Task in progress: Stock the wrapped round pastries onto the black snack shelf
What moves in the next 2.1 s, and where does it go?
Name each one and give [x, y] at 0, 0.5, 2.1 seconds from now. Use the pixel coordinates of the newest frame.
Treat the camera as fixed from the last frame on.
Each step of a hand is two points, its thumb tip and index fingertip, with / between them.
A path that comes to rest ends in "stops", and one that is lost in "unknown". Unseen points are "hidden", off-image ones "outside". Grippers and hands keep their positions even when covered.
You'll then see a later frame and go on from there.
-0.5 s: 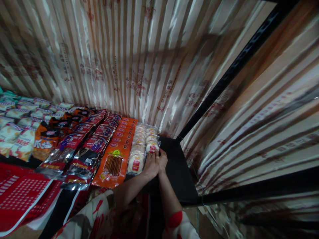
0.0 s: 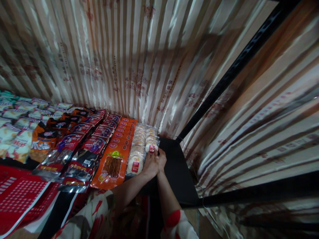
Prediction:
right hand: [156, 150]/[156, 149] [155, 150]/[155, 149] [150, 174]/[148, 163]

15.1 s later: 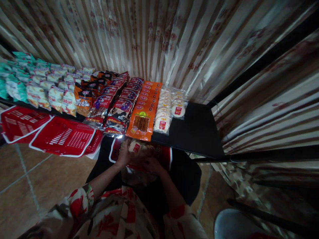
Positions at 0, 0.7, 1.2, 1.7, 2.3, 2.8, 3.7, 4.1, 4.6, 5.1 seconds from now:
wrapped round white pastry with red label: [135, 148] [147, 152] [160, 157] [173, 146] [184, 136] [186, 127] [181, 118] [181, 116] stops
left hand: [132, 153]/[130, 140] [145, 163]/[149, 159] [156, 151]/[155, 150] [166, 141]/[167, 141] [176, 138]/[177, 128] [182, 139]/[183, 130] [183, 134]/[183, 123] [183, 131]/[182, 122] [187, 130]/[187, 121] [153, 138]/[158, 133]
right hand: [143, 163]/[141, 166] [149, 164]/[145, 157] [163, 153]/[159, 154] [180, 145]/[174, 144] [190, 136]/[186, 136] [192, 126]/[187, 127] [188, 117]/[185, 117] [187, 116]/[185, 116] [189, 116]/[190, 115] [167, 133]/[163, 130]

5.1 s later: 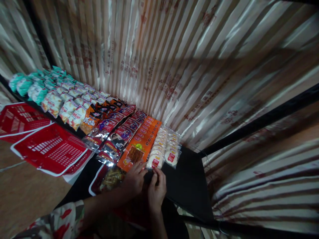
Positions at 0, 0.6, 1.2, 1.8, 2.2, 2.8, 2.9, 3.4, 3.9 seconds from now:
left hand: [143, 176]/[149, 171] [139, 171]/[141, 161] [135, 171]/[141, 161] [134, 173]/[142, 164] [135, 174]/[142, 164] [138, 171]/[141, 162] [138, 170]/[141, 162] [138, 167]/[140, 160] [146, 172]/[152, 167]
right hand: [157, 175]/[154, 169] [142, 163]/[141, 157] [136, 140]/[140, 136] [138, 137]/[141, 132] [138, 136]/[141, 132] [147, 147]/[148, 142] [155, 156]/[156, 150] [161, 167]/[163, 162] [159, 166]/[162, 161]

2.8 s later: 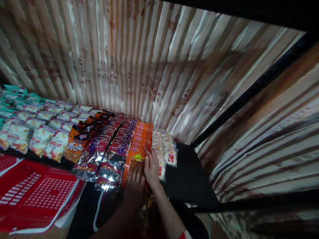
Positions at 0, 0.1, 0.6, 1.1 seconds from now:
left hand: [144, 186]/[144, 174] [144, 185]/[144, 174] [143, 182]/[143, 172] [152, 184]/[156, 176]
right hand: [148, 157]/[146, 151] [158, 164]/[156, 157] [166, 172]/[165, 166] [163, 172]/[164, 165]

